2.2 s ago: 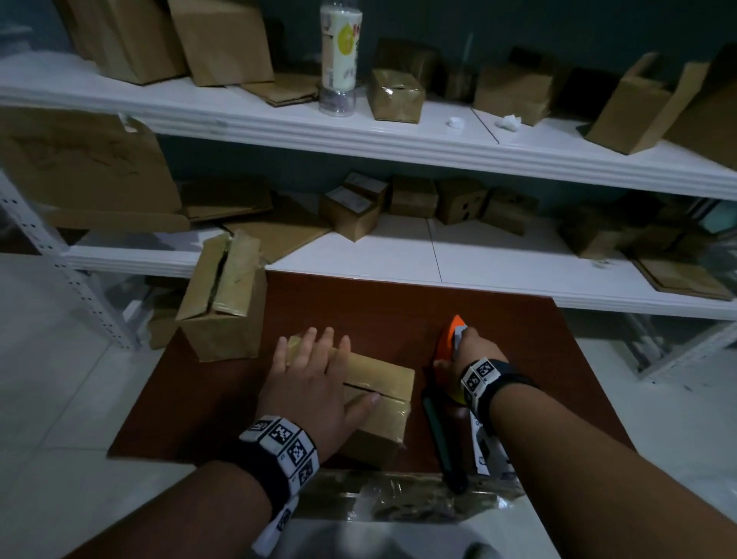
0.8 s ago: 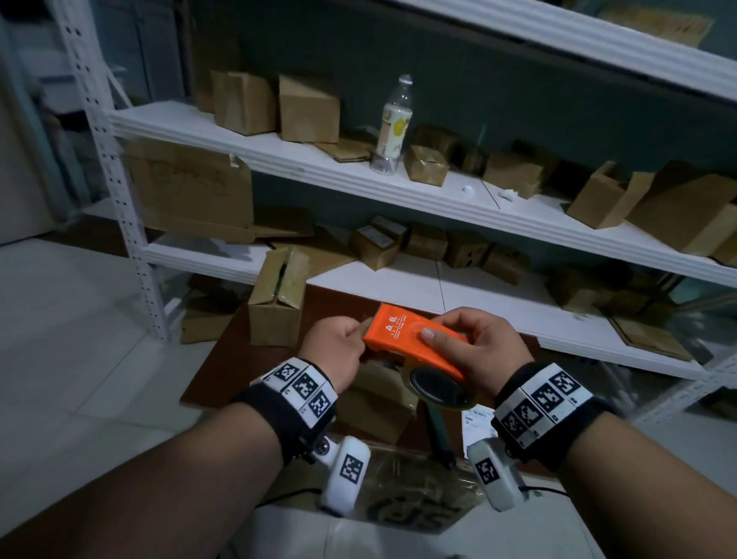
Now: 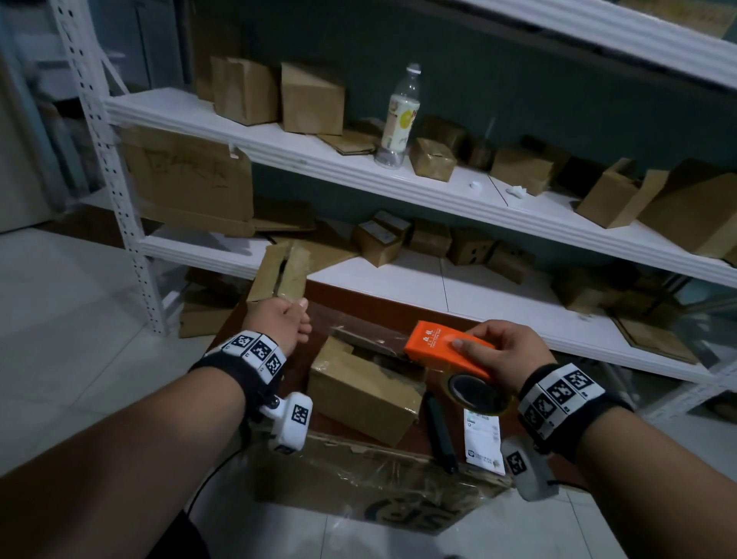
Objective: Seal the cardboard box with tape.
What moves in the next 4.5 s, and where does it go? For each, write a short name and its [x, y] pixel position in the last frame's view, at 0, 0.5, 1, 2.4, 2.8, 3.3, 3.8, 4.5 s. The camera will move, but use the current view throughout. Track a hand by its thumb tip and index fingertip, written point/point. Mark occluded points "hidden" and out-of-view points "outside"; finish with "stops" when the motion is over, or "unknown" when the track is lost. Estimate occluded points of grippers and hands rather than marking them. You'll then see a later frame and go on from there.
small brown cardboard box: [366, 386] [366, 386] [360, 382] [375, 382] [375, 380] [375, 379] [371, 374] [360, 367]
orange tape dispenser: [457, 364] [413, 337] [387, 336] [438, 378] [460, 362] [454, 375] [440, 344] [440, 344]
left hand: [304, 299]/[308, 325] [300, 319]/[305, 337] [322, 332]/[306, 355] [362, 335]/[354, 328] [362, 334]/[353, 328] [364, 336]/[355, 327] [356, 330]/[341, 312] [331, 315]/[334, 317]
right hand: [449, 340]/[459, 339] [416, 347]/[429, 349] [413, 354]/[428, 359] [449, 382]/[473, 389] [490, 361]/[494, 373] [465, 392]/[482, 384] [402, 347]/[424, 371] [410, 352]/[426, 354]

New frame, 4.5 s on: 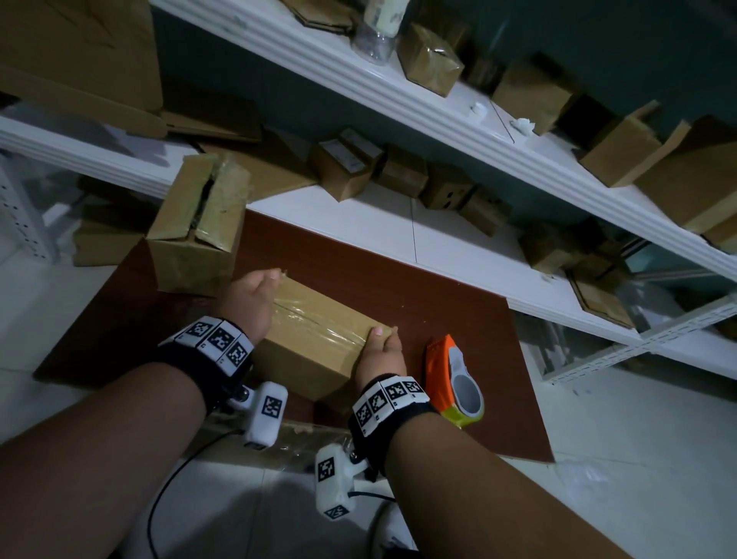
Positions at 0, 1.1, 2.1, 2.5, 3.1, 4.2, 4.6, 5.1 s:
small brown cardboard box: [313, 340] [333, 326] [353, 296] stops
orange tape dispenser: [454, 382] [454, 382] [482, 331] [424, 408] [386, 388] [366, 345] [418, 355] [425, 357]
strip of clear tape: hidden hidden hidden hidden hidden [320, 319] [345, 325] [374, 348]
left hand: [277, 271]/[281, 272] [311, 306]/[288, 288] [343, 287]/[338, 275] [360, 313]/[367, 337] [339, 310]/[332, 343] [310, 299]/[309, 322] [317, 304]/[311, 324] [363, 353]/[347, 362]
right hand: [380, 324]/[397, 325] [415, 335]/[419, 350] [468, 314]/[483, 325] [400, 354]/[422, 341] [390, 353]/[411, 338] [370, 336]/[389, 325] [417, 345]/[436, 336] [421, 345]/[443, 337]

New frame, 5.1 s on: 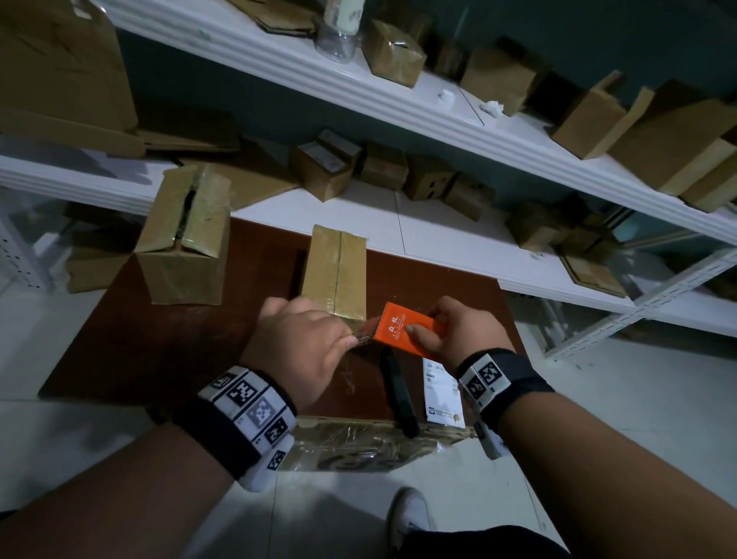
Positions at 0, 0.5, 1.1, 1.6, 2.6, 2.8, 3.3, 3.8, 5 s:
small brown cardboard box: [334, 282] [334, 282] [334, 282] [334, 282] [334, 282] [334, 282] [334, 282] [334, 282] [349, 277]
orange tape dispenser: [408, 332] [413, 342] [466, 372] [459, 361] stops
strip of clear tape: [364, 334] [378, 343] [355, 366] [383, 360] [344, 345] [345, 326] [338, 320] stops
left hand: [352, 338]/[338, 349] [374, 350]/[356, 367] [352, 334]/[352, 343] [372, 350]/[373, 351] [324, 306]/[319, 320] [322, 302]/[315, 317] [313, 308]/[309, 310] [314, 312]/[302, 304] [322, 308]/[305, 299]
right hand: [410, 327]/[431, 318] [414, 337]/[430, 328] [463, 376]/[483, 374] [441, 294]/[413, 311] [380, 299]/[345, 319] [364, 329]/[366, 331] [365, 321]/[373, 330] [362, 317]/[371, 322] [361, 314]/[363, 325]

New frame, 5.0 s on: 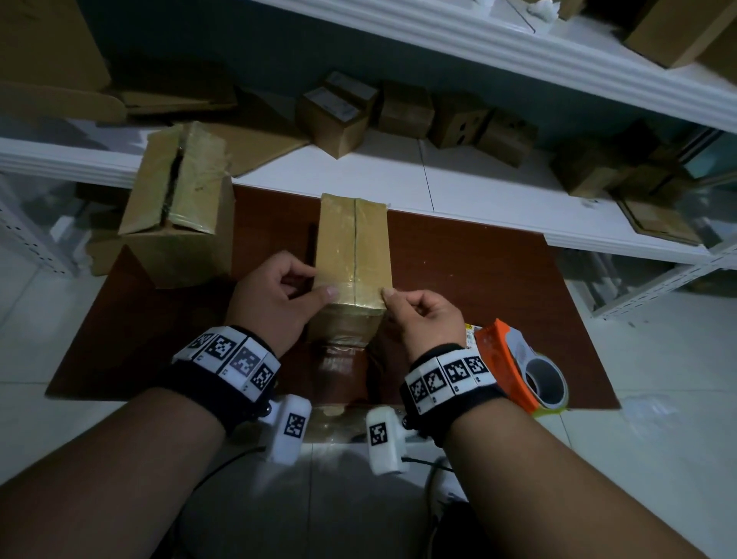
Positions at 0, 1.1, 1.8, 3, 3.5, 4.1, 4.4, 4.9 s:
small brown cardboard box: [351, 269] [354, 270] [371, 278] [370, 285] [374, 284] [374, 275] stops
orange tape dispenser: [522, 368] [522, 368] hidden [588, 385] [612, 353] [602, 353] [610, 359] [629, 378]
white shipping label: [472, 340] [472, 340] [472, 340] [472, 340] [479, 334] [483, 330] [492, 331] [493, 358]
left hand: [338, 288]/[318, 277] [324, 282]/[319, 270] [385, 320]/[368, 275] [419, 334]/[378, 294] [399, 331]/[383, 277] [491, 355]/[496, 334] [493, 357]/[500, 324] [480, 330]/[492, 337]
right hand: [386, 290]/[390, 303] [382, 279]/[383, 272] [531, 301]/[491, 317] [509, 381]/[538, 360] [556, 337]/[557, 322] [562, 314]/[553, 321] [569, 321]/[557, 326] [598, 331]/[583, 358]

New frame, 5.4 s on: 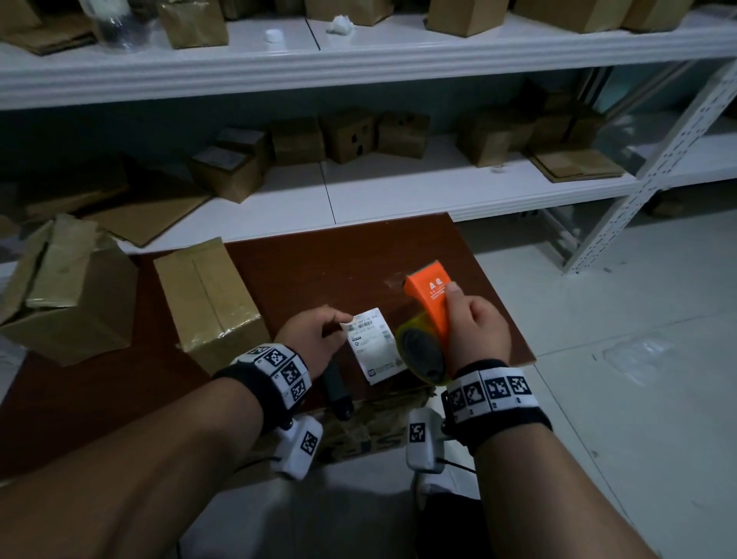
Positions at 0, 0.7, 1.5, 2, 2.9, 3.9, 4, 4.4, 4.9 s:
small brown cardboard box: [210, 307] [210, 307] [210, 307] [210, 307] [210, 307] [201, 306] [203, 306] [210, 306] [195, 303]
orange tape dispenser: [427, 322] [312, 348] [337, 336] [387, 333] [401, 341] stops
white shipping label: [374, 345] [363, 345] [349, 346] stops
strip of clear tape: hidden [249, 342] [228, 368] [207, 394] [214, 363] [211, 332] [212, 331] [214, 334] hidden
left hand: [346, 327]/[352, 321] [240, 323]/[239, 341] [297, 390]/[291, 397] [213, 382]/[213, 370] [167, 380]/[154, 374] [176, 345]/[167, 348] [173, 346]/[165, 347] [165, 339]/[165, 346] [150, 307]/[146, 288]
right hand: [455, 280]/[444, 314] [289, 354]/[322, 335] [318, 336]/[360, 336] [384, 363]/[402, 309] [263, 353]/[270, 354] [250, 314]/[256, 318] [247, 317]/[257, 321] [256, 328]/[259, 320] [230, 301]/[246, 279]

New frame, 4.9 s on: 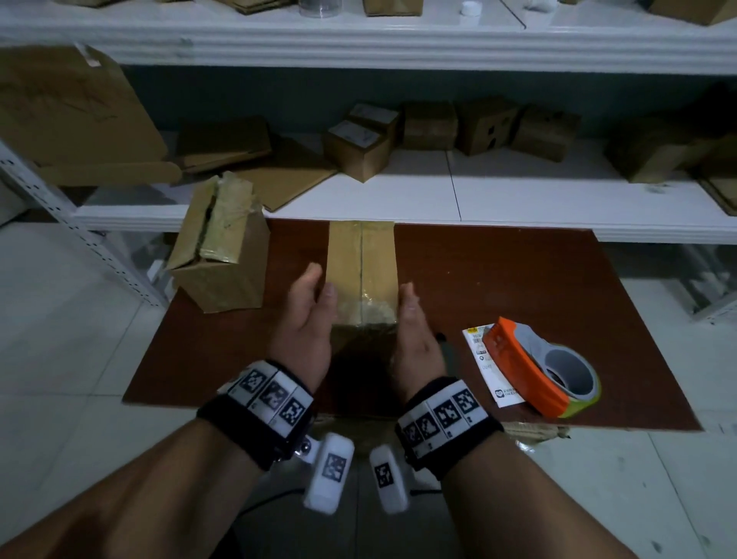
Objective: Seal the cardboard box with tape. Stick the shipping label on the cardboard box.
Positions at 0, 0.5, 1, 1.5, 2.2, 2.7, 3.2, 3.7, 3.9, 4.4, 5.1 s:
small brown cardboard box: [362, 288] [359, 285] [360, 288] [355, 314] [365, 339] [367, 341] [365, 338] [349, 335] [344, 329] [355, 322] [380, 312]
orange tape dispenser: [541, 369] [541, 369] [541, 369] [541, 369] [541, 369] [541, 369] [541, 369] [541, 369] [541, 369] [541, 369] [527, 361]
left hand: [328, 286]/[316, 263] [338, 295]/[322, 297] [335, 301]/[326, 295] [335, 319]/[331, 332] [349, 339]/[330, 339] [350, 343]/[338, 342] [347, 345]/[335, 348] [319, 346]/[328, 354] [284, 354]/[293, 342] [308, 323]/[316, 331] [433, 340]/[433, 328]
right hand: [407, 297]/[411, 273] [377, 314]/[401, 276] [388, 327]/[396, 285] [382, 356]/[388, 309] [383, 335]/[383, 343] [404, 333]/[389, 347] [406, 341]/[391, 336] [376, 380]/[389, 328] [373, 372]/[387, 336] [388, 360]/[400, 326] [537, 366]/[556, 362]

